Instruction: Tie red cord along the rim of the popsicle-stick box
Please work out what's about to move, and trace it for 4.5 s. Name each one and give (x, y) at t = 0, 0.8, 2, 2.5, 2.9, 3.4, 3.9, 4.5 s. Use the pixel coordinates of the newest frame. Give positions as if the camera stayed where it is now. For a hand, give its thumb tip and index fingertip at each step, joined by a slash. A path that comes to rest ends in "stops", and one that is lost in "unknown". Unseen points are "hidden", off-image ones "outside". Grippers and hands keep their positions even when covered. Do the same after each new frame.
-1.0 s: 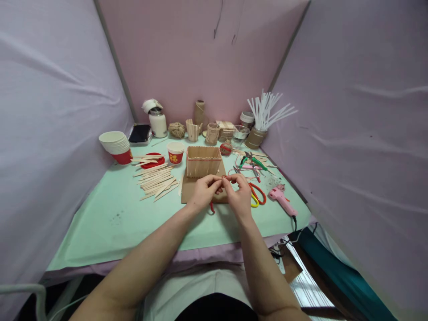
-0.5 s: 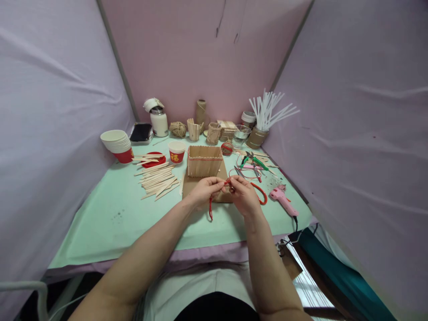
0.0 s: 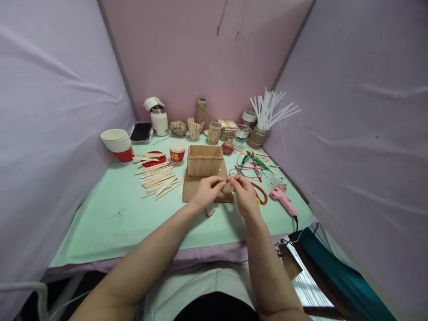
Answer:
red cord: (225, 181) (226, 181) (215, 204) (214, 204) (226, 180) (211, 204) (210, 206) (209, 207)

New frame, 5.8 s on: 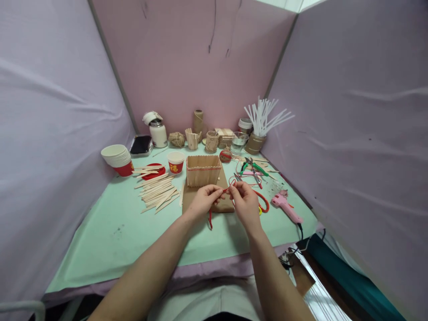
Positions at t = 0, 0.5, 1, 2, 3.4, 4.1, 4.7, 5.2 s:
red cord: (211, 215) (226, 185) (218, 200) (218, 207) (212, 215) (215, 214) (215, 215) (214, 217)
right hand: (231, 187)/(232, 190) (231, 181)/(231, 183) (236, 181)/(238, 180) (239, 186)/(241, 181) (236, 184)/(237, 185) (236, 185)/(236, 183) (235, 186)/(232, 186) (233, 188)/(231, 190)

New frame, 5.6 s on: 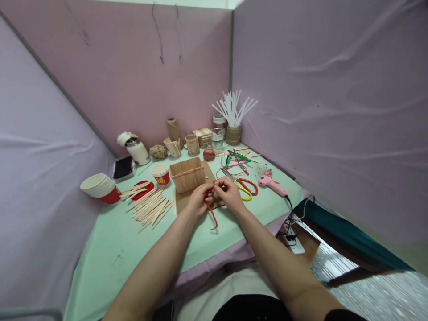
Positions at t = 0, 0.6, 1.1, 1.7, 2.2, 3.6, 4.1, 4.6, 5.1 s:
red cord: (209, 207) (210, 214) (211, 214) (209, 213) (209, 215) (212, 212) (207, 215) (216, 183) (217, 183)
right hand: (216, 186)/(215, 187) (217, 182)/(218, 184) (217, 182)/(217, 184) (221, 180)/(221, 183) (218, 182)/(219, 185) (223, 180)/(223, 184) (222, 183)/(224, 184) (221, 182)/(219, 182) (220, 182)/(215, 179)

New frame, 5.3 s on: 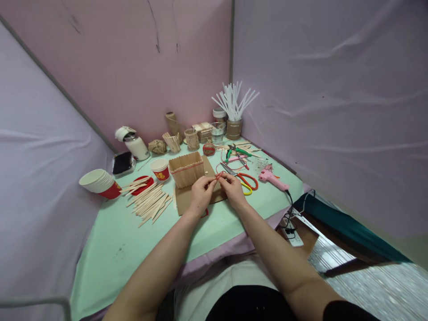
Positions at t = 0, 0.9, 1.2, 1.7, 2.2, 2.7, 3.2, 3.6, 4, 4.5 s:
red cord: (217, 177) (208, 203) (207, 203) (207, 202) (204, 204) (216, 178) (208, 210) (207, 209) (213, 180) (206, 208)
right hand: (219, 176)/(216, 176) (225, 175)/(222, 174) (225, 174)/(223, 171) (240, 168)/(235, 174) (232, 173)/(237, 164) (218, 180)/(215, 178) (222, 178)/(220, 179) (220, 179)/(218, 179) (217, 183)/(215, 180) (219, 179)/(219, 179)

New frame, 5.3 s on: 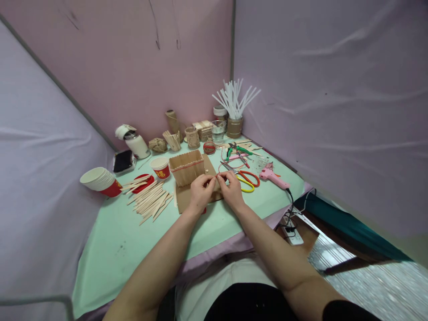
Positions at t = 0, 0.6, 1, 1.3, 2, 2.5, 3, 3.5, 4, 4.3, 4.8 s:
red cord: (217, 176) (207, 205) (209, 204) (208, 201) (208, 208) (205, 198) (199, 204) (188, 210) (194, 201) stops
left hand: (215, 179)/(218, 181) (215, 178)/(215, 179) (215, 178)/(214, 178) (216, 178)/(215, 178) (214, 179)/(216, 179) (213, 180)/(212, 183) (200, 173)/(203, 175) (197, 178)/(199, 181) (195, 175)/(199, 178) (198, 175)/(200, 178) (198, 174)/(202, 176)
right hand: (220, 176)/(218, 177) (221, 176)/(217, 177) (219, 177)/(216, 180) (219, 177)/(218, 178) (219, 177)/(218, 179) (216, 180)/(215, 182) (201, 171)/(202, 173) (198, 177)/(199, 179) (195, 173)/(196, 175) (201, 168)/(203, 172) (204, 166)/(204, 169)

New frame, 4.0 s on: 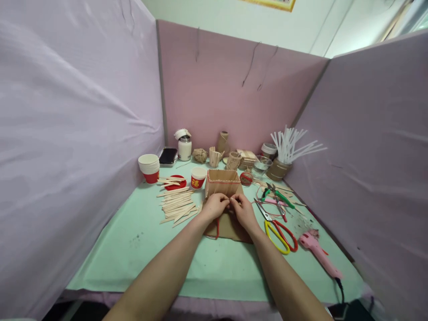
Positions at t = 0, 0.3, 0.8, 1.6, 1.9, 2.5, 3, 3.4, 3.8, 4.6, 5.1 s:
red cord: (218, 226) (219, 226) (221, 230) (220, 231) (223, 233) (227, 228) (228, 230) (227, 227) (228, 229) (227, 231) (232, 227)
left hand: (230, 199)/(231, 204) (234, 201)/(234, 205) (235, 201)/(236, 204) (238, 203)/(239, 207) (237, 201)/(239, 204) (238, 203)/(242, 202) (239, 205)/(242, 208) (233, 200)/(237, 201) (234, 201)/(238, 202) (238, 202)/(240, 204) (239, 201)/(238, 202)
right hand: (231, 198)/(231, 200) (241, 196)/(240, 201) (245, 196)/(243, 199) (244, 197)/(243, 203) (241, 199)/(240, 200) (246, 198)/(243, 197) (251, 198)/(248, 199) (241, 206)/(238, 197) (240, 202)/(238, 203) stops

